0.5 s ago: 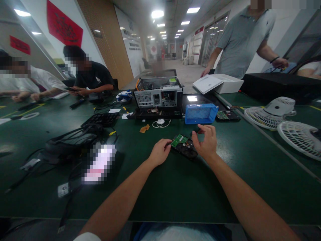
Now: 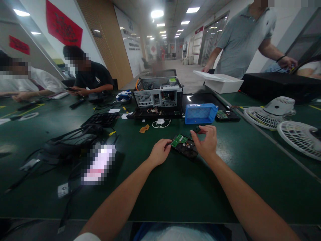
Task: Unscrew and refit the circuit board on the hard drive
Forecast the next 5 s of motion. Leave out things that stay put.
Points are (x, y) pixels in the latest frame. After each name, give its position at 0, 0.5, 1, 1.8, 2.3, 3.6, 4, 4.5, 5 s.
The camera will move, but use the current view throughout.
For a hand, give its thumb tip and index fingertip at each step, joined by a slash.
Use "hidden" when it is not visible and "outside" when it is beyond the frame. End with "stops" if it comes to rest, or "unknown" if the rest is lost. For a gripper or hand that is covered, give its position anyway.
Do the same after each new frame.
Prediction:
dark-handled screwdriver: (197, 131) (196, 129) (196, 129) (196, 131) (196, 129) (199, 135) (200, 134) (172, 141) (160, 142)
left hand: (170, 145)/(173, 142) (170, 145)/(173, 141) (170, 145)/(173, 141) (170, 145)/(173, 141) (170, 145)/(173, 141) (170, 146)/(173, 141) (169, 146)/(173, 141) (170, 142)/(173, 142) (162, 140)/(165, 139)
right hand: (193, 132)/(200, 127) (193, 132)/(199, 125) (195, 132)/(198, 125) (192, 132)/(198, 124) (194, 131)/(199, 125) (195, 132)/(202, 122) (197, 130)/(202, 124) (176, 147)/(180, 143) (181, 158)/(185, 135)

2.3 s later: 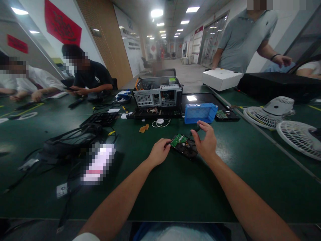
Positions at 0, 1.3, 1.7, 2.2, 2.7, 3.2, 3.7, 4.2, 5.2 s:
black hard drive: (186, 147) (186, 147) (186, 147) (183, 146) (181, 147) (181, 141) (176, 143) (181, 146) (248, 136)
green circuit board: (179, 141) (179, 140) (179, 140) (179, 137) (177, 140) (177, 136) (170, 134) (176, 134) (240, 127)
dark-handled screwdriver: (196, 129) (199, 134) (201, 134) (172, 141) (160, 142) (159, 144) (160, 144) (160, 143) (158, 142)
left hand: (170, 145)/(173, 141) (170, 145)/(173, 141) (169, 146)/(173, 141) (170, 142)/(173, 142) (162, 139)/(165, 139) (168, 140)/(166, 142) (170, 141)/(169, 142) (169, 140)/(170, 140) (166, 143)/(166, 140)
right hand: (194, 131)/(199, 125) (195, 132)/(202, 122) (197, 130)/(202, 124) (176, 146)/(180, 143) (181, 157)/(185, 135) (180, 148)/(188, 131) (176, 144)/(183, 133) (188, 134)/(173, 141) (253, 126)/(243, 132)

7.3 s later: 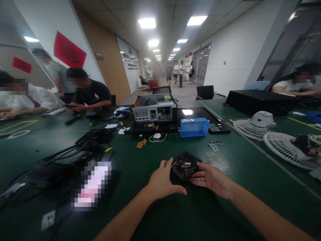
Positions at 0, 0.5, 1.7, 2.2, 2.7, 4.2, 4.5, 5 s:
black hard drive: (186, 166) (181, 164) (182, 161) (184, 161) (184, 161) (192, 161) stops
green circuit board: (215, 145) (213, 146) (214, 143) (217, 141) hidden (190, 145) (190, 148) (185, 155)
dark-handled screwdriver: (172, 167) (168, 162) (166, 159) (165, 159) (164, 160) (171, 150) (178, 152) (175, 152)
left hand: (184, 190)/(173, 157) (175, 177)/(170, 154) (173, 175)/(170, 153) (173, 174)/(171, 154) (172, 174)/(170, 154) (179, 149)/(178, 149) (188, 146)/(187, 151) (184, 156)/(182, 156)
right hand: (196, 162)/(193, 166) (206, 148)/(210, 144) (208, 145)/(212, 141) (210, 140)/(215, 136) unknown

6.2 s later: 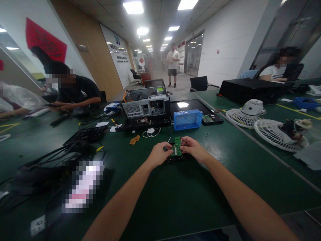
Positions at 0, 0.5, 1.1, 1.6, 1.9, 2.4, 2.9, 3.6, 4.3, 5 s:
black hard drive: (175, 156) (175, 156) (175, 156) (175, 156) (175, 156) (175, 156) (175, 156) (175, 156) (175, 156) (167, 150)
dark-handled screwdriver: (166, 147) (168, 149) (170, 150) (169, 150) (169, 150) (179, 155) (192, 169) (188, 163) (180, 154) (207, 136)
left hand: (173, 150)/(172, 148) (174, 154)/(173, 151) (176, 155)/(176, 152) (175, 155)/(175, 151) (175, 154)/(175, 151) (181, 157)/(181, 156) (189, 172)/(191, 163) (187, 164)/(189, 155) (178, 154)/(178, 143) (184, 163)/(186, 153)
right hand: (180, 148)/(180, 140) (181, 150)/(180, 136) (182, 150)/(179, 139) (182, 150)/(180, 139) (182, 150)/(179, 139) (182, 150)/(180, 140) (181, 148)/(181, 140) (182, 144)/(182, 140) (183, 158)/(176, 152) (206, 136)/(205, 135)

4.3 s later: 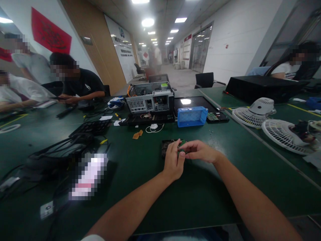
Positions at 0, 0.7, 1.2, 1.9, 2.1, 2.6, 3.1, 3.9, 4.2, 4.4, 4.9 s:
black hard drive: (167, 147) (173, 147) (172, 147) (172, 147) (170, 147) (170, 146) (172, 146) (175, 146) stops
green circuit board: (183, 144) (183, 144) (183, 143) (183, 143) (182, 143) (181, 143) (183, 144) (187, 147) stops
dark-handled screwdriver: (185, 151) (212, 135) (214, 134) (198, 136) (189, 139) (186, 139) (195, 136) (200, 134) stops
left hand: (183, 151)/(182, 140) (188, 160)/(191, 150) (188, 161)/(190, 152) (188, 160)/(189, 150) (188, 160)/(189, 150) (188, 159)/(189, 150) (188, 159)/(189, 152) (191, 163)/(191, 157) stops
right hand: (187, 155)/(180, 149) (211, 135)/(210, 133) (213, 136)/(213, 134) (196, 136)/(196, 137) (186, 139)/(186, 140) (184, 140)/(184, 140) (194, 138)/(195, 132) (197, 130)/(199, 131) (197, 130)/(199, 131) (196, 130)/(198, 130) (193, 135)/(197, 122)

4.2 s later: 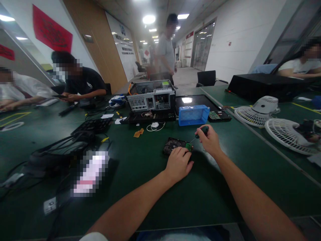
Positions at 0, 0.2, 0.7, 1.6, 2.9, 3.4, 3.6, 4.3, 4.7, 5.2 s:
left hand: (192, 161)/(192, 155) (192, 161)/(192, 155) (192, 161)/(192, 155) (192, 161)/(192, 154) (192, 161)/(192, 154) (192, 161)/(192, 154) (192, 161)/(192, 153) (192, 161)/(192, 154) (191, 162)/(191, 156) (185, 157)/(188, 151)
right hand: (198, 128)/(200, 129) (197, 129)/(199, 129) (194, 133)/(198, 120) (193, 132)/(198, 123) (194, 133)/(196, 124) (193, 132)/(199, 126) stops

